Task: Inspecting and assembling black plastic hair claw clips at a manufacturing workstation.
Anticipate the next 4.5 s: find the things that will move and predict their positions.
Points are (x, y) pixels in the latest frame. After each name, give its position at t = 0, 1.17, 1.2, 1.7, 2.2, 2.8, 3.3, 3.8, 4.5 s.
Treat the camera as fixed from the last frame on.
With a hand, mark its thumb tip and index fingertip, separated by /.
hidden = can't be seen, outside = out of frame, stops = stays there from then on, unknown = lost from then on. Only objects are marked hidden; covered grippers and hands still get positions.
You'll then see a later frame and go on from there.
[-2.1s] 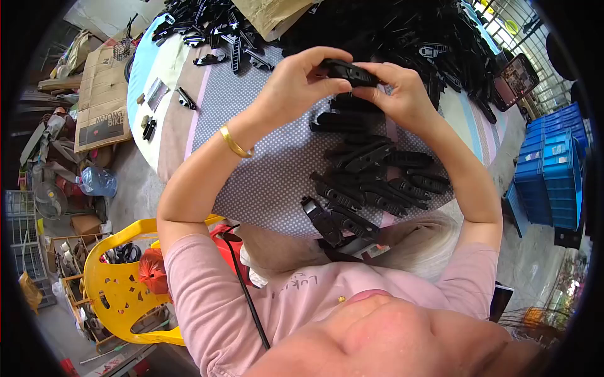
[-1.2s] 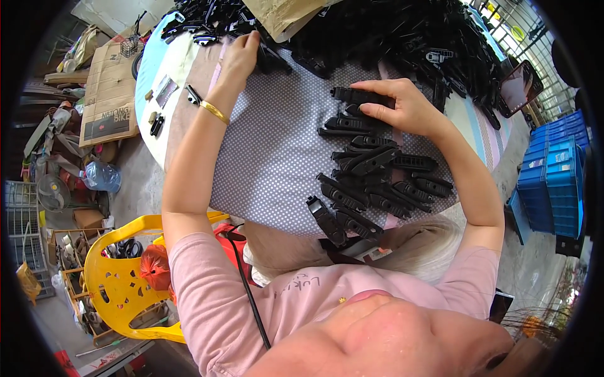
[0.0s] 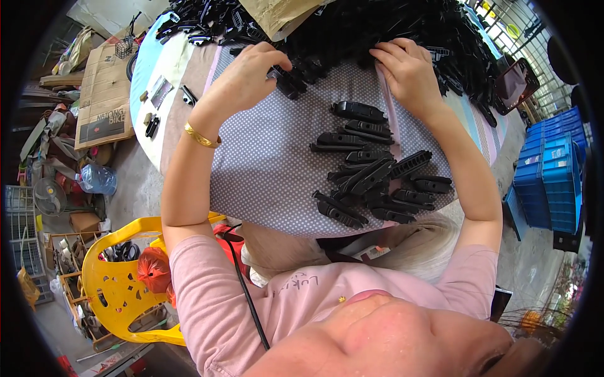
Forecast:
black plastic hair clip: (286, 81) (340, 80) (340, 80) (344, 81) (353, 88) (353, 102) stops
black plastic hair clip: hidden hidden hidden hidden hidden (302, 74) (315, 62) (333, 66) (354, 78)
left hand: (268, 76)/(283, 62) (335, 88)/(335, 70) (336, 89)/(337, 69) (349, 94)/(346, 62) (346, 100)/(353, 72) (299, 78)/(304, 59) (318, 66)/(315, 56) (331, 70)/(332, 54) (350, 92)/(347, 73)
right hand: (381, 65)/(376, 52) (370, 79)/(357, 68) (369, 80)/(356, 69) (361, 88)/(354, 73) (365, 109)/(361, 73) (358, 107)/(354, 94) (408, 60)/(415, 50) (389, 60)/(381, 56) (367, 86)/(370, 70)

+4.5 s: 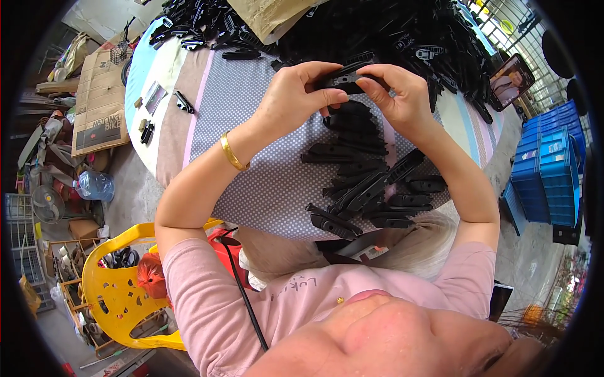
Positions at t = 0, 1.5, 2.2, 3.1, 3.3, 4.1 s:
black plastic hair clip: (345, 79) (352, 104) (361, 116) stops
black plastic hair clip: hidden hidden (302, 73) (346, 71) (344, 76) (346, 70)
left hand: (342, 93)/(340, 74) (351, 114)/(355, 92) (288, 80)/(287, 66) (328, 89)/(336, 62) (330, 74)/(340, 59) (332, 82)/(332, 58)
right hand: (359, 86)/(362, 71) (417, 47)/(420, 41) (372, 95)/(367, 77) (362, 76)/(370, 73) (360, 86)/(366, 78) (369, 64)/(365, 68)

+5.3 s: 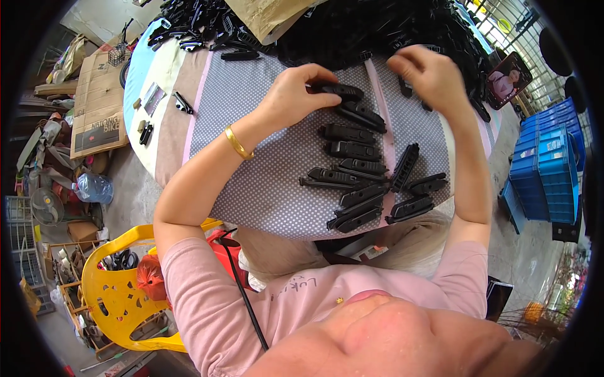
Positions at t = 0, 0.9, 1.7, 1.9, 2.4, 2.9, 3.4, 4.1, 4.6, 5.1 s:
black plastic hair clip: (337, 91) (358, 117) stops
black plastic hair clip: hidden (315, 64) (346, 79) (348, 84) (340, 95) (339, 102) (339, 108) stops
black plastic hair clip: hidden hidden hidden hidden hidden (337, 87) (317, 73) (315, 63) (324, 61) (332, 70)
left hand: (337, 98)/(336, 79) (310, 75)/(306, 63) (338, 90)/(339, 59) (339, 95)/(342, 69) (335, 97)/(338, 84) (335, 75)/(334, 70) (314, 63)/(322, 62) (310, 70)/(311, 49) (318, 66)/(315, 48) (325, 80)/(326, 61)
right hand: (390, 69)/(402, 58) (369, 92)/(361, 71) (355, 97)/(352, 63) (356, 106)/(353, 71) (368, 67)/(363, 45) (354, 93)/(347, 74) (427, 87)/(432, 76) (329, 71)/(318, 59) (330, 80)/(329, 52) (345, 88)/(345, 71)

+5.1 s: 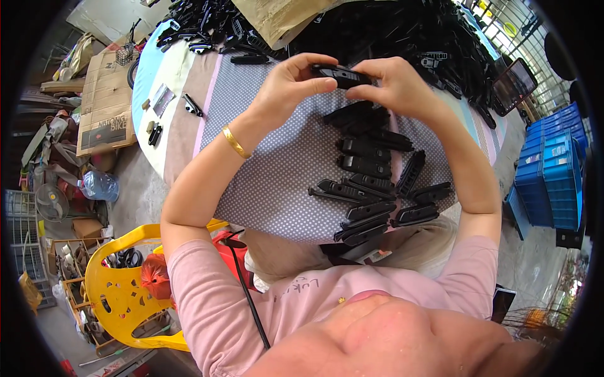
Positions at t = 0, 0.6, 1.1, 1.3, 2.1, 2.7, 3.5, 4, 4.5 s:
black plastic hair clip: (342, 76) (340, 94) (332, 114) (320, 142) stops
black plastic hair clip: hidden hidden (299, 67) (304, 67) (323, 78) (328, 76) (341, 76) (342, 85) (344, 121)
left hand: (335, 87)/(336, 68) (312, 72)/(308, 53) (287, 82)/(290, 52) (294, 83)/(294, 58) (328, 101)/(322, 57) (336, 89)/(318, 65) (330, 83)/(329, 60) (332, 92)/(333, 73) (266, 67)/(259, 58)
right hand: (354, 94)/(354, 78) (381, 87)/(379, 67) (357, 103)/(340, 90) (357, 114)/(339, 99) (350, 95)/(342, 63) (344, 80)/(331, 62) (349, 89)/(353, 50) (351, 103)/(351, 82) (358, 85)/(358, 66)

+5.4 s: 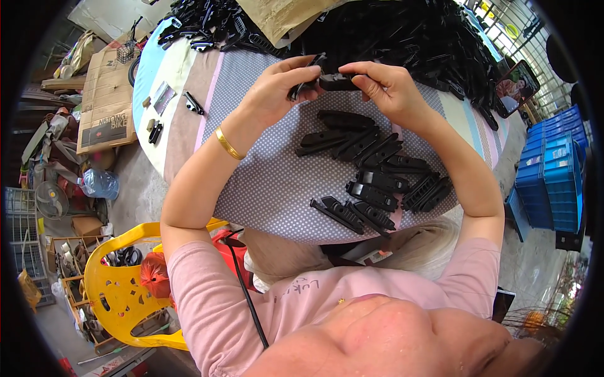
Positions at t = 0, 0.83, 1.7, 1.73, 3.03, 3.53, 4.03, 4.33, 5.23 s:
black plastic hair clip: (307, 77) (331, 90) (344, 92) (345, 92) (349, 121) stops
black plastic hair clip: hidden hidden hidden hidden hidden (297, 64) (337, 88) (341, 91) (345, 88)
left hand: (312, 63)/(320, 64) (342, 99)/(338, 77) (338, 105)/(340, 83) (338, 105)/(340, 85) (257, 58)/(258, 39) (296, 72)/(294, 65) (326, 73)/(336, 82) (345, 96)/(343, 89) (335, 102)/(342, 76)
right hand: (352, 82)/(341, 69) (348, 90)/(341, 76) (350, 108)/(353, 87) (351, 108)/(353, 88) (403, 69)/(399, 52) (368, 70)/(363, 55) (356, 71)/(350, 75) (350, 75)/(348, 75) (356, 105)/(355, 79)

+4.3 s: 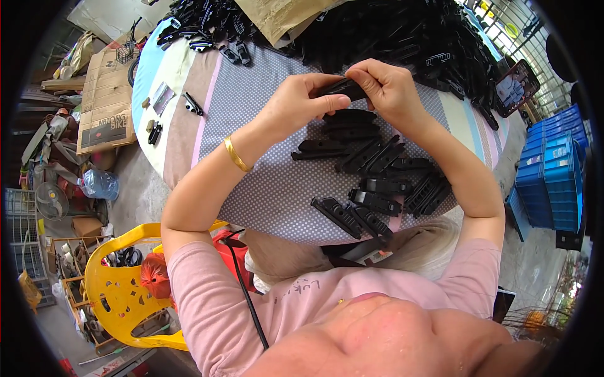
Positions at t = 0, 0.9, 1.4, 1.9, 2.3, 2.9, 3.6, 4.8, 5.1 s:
black plastic hair clip: (342, 90) (346, 88) (334, 96) (336, 99) (343, 111) stops
black plastic clip half: hidden hidden hidden hidden hidden hidden (292, 72) (314, 62) (323, 62)
black plastic clip half: hidden hidden hidden hidden hidden hidden hidden (385, 58) (370, 61)
left hand: (345, 95)/(344, 89) (336, 101)/(343, 76) (338, 104)/(345, 83) (340, 108)/(346, 90) (346, 119)/(349, 105) (289, 52)/(259, 38) (303, 76)/(290, 55) (313, 66)/(309, 56) (324, 69)/(317, 61)
right hand: (351, 75)/(348, 74) (357, 105)/(356, 79) (357, 84)/(353, 72) (358, 84)/(356, 75) (358, 91)/(357, 88) (359, 88)/(361, 85) (410, 49)/(404, 34) (385, 62)/(385, 47) (368, 73)/(373, 55)

